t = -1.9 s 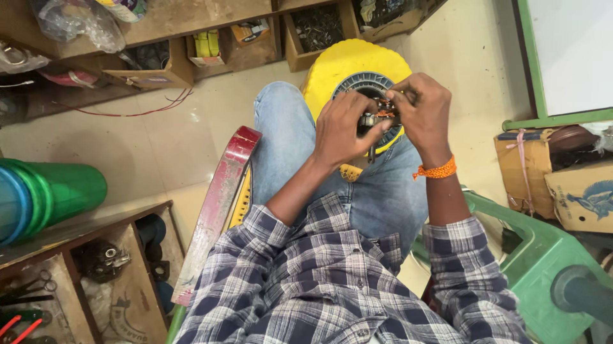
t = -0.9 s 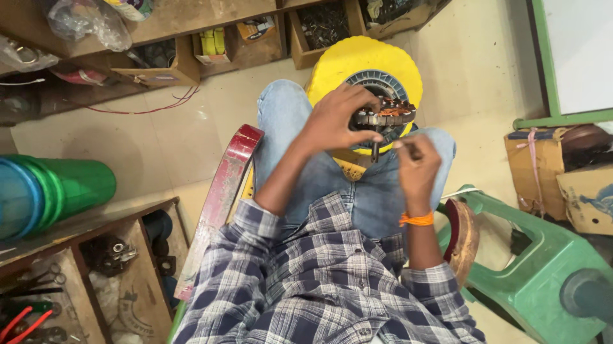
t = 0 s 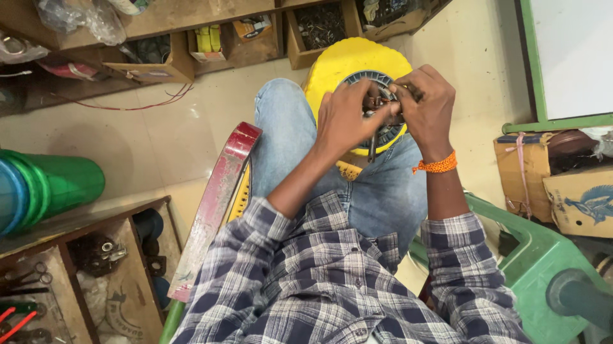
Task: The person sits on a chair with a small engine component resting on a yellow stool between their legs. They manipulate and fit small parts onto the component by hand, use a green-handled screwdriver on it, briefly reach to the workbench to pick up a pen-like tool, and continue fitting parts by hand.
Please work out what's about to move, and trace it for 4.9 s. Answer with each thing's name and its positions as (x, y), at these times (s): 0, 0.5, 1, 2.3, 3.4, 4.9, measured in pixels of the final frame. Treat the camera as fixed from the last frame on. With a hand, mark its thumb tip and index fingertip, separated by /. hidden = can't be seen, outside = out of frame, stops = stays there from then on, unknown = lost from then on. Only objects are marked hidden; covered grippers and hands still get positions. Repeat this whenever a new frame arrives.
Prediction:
motor stator with copper windings and shaft: (380, 112) (385, 144) (383, 145) (379, 144) (386, 143) (385, 141)
left hand: (389, 114)/(368, 106) (374, 144)/(381, 138) (383, 159)/(379, 138) (371, 142)/(377, 136) (393, 155)/(382, 133) (385, 153)/(375, 133)
right hand: (394, 87)/(400, 84) (385, 161)/(390, 160) (417, 166)/(418, 166) (378, 156)/(383, 154) (401, 124)/(406, 127) (413, 151)/(418, 151)

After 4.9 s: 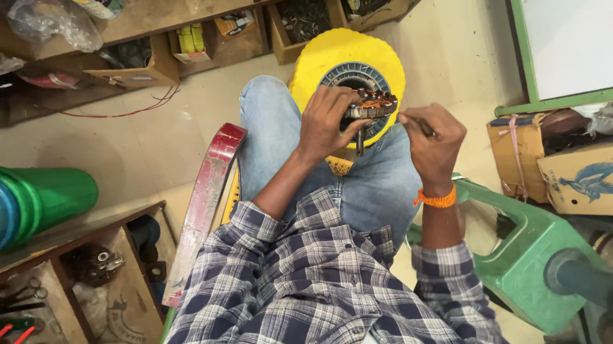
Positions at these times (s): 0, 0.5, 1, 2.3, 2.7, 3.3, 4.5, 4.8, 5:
left hand: (369, 122)/(356, 98) (377, 105)/(370, 95) (347, 111)/(354, 103) (374, 107)/(367, 98) (354, 114)/(359, 108) (372, 130)/(360, 108) (354, 116)/(361, 107) (358, 125)/(360, 112) (370, 134)/(360, 109)
right hand: (402, 117)/(408, 116) (381, 85)/(386, 81) (358, 129)/(365, 126) (382, 94)/(384, 89) (368, 123)/(374, 119) (401, 144)/(402, 142) (366, 137)/(371, 136) (359, 150)/(361, 155) (386, 148)/(386, 148)

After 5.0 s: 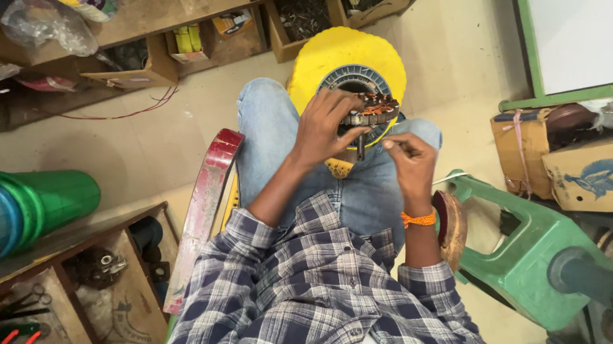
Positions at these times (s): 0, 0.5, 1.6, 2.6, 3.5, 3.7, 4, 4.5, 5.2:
motor stator with copper windings and shaft: (370, 112) (365, 109) (362, 109) (369, 108) (365, 109) (365, 111) (367, 109) (364, 108) (356, 108)
left hand: (369, 130)/(358, 105) (367, 124)/(355, 100) (334, 103)/(355, 102) (375, 125)/(375, 98) (354, 112)/(361, 101) (364, 134)/(357, 102) (373, 126)/(359, 103) (369, 114)/(354, 104) (353, 101)/(359, 97)
right hand: (386, 143)/(386, 143) (381, 93)/(388, 93) (357, 134)/(361, 135) (383, 85)/(390, 86) (359, 135)/(365, 138) (368, 138)/(367, 139) (407, 123)/(406, 123) (374, 82)/(377, 78) (367, 104)/(372, 100)

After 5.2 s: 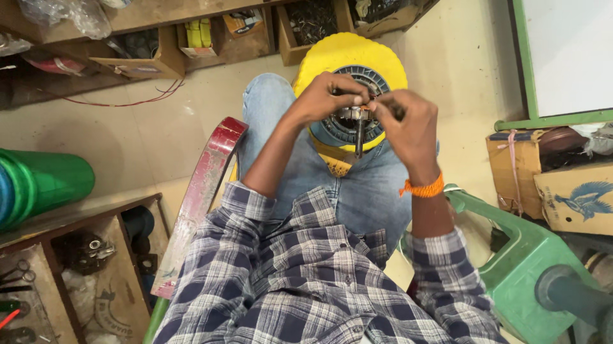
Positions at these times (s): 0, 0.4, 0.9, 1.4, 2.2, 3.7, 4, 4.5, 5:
left hand: (360, 102)/(366, 99) (364, 111)/(367, 99) (373, 124)/(362, 102) (378, 107)/(364, 98) (359, 126)/(362, 104) (355, 110)/(362, 101) (355, 122)/(357, 104) (372, 123)/(360, 102) (379, 99)/(382, 91)
right hand: (374, 105)/(379, 101) (361, 141)/(361, 146) (403, 118)/(409, 117) (381, 82)/(384, 79) (364, 142)/(364, 144) (361, 129)/(367, 128) (361, 139)/(363, 144) (391, 106)/(395, 105) (377, 89)/(388, 84)

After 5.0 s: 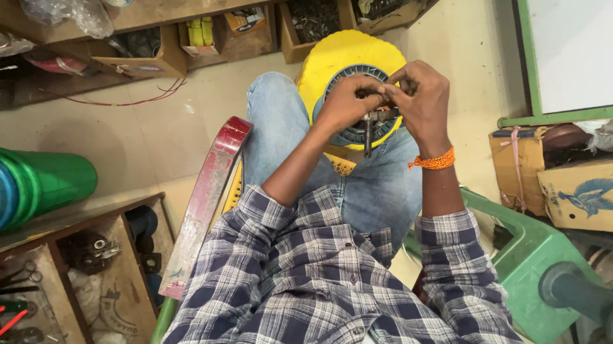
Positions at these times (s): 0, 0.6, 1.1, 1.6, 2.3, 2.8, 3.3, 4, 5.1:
left hand: (385, 98)/(388, 89) (366, 123)/(367, 105) (389, 131)/(370, 108) (391, 109)/(380, 97) (367, 114)/(376, 103) (381, 130)/(373, 106) (389, 110)/(378, 95) (365, 110)/(376, 102) (359, 140)/(369, 114)
right hand: (384, 87)/(394, 82) (373, 137)/(370, 135) (424, 119)/(423, 117) (395, 79)/(399, 77) (367, 143)/(371, 149) (413, 128)/(415, 130) (386, 90)/(394, 86) (370, 135)/(371, 139) (374, 155)/(378, 151)

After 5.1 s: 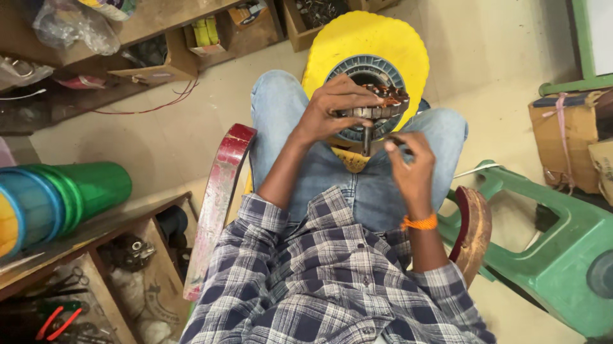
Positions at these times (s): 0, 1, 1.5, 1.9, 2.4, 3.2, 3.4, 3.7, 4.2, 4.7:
motor stator with copper windings and shaft: (375, 105) (362, 105) (362, 105) (362, 105) (362, 105) (371, 112) (371, 111) (371, 111) (368, 112) (364, 112)
green-handled screwdriver: hidden hidden hidden hidden (525, 98) (432, 120) (428, 120) (422, 120) (413, 116) (410, 110)
left hand: (370, 127)/(378, 99) (308, 89)/(319, 74) (300, 109)/(336, 105) (295, 96)/(330, 93) (323, 111)/(330, 97) (370, 137)/(371, 86) (373, 133)/(372, 91) (372, 132)/(374, 96) (371, 131)/(376, 107) (374, 129)/(379, 105)
right hand: (388, 141)/(392, 136) outside unknown

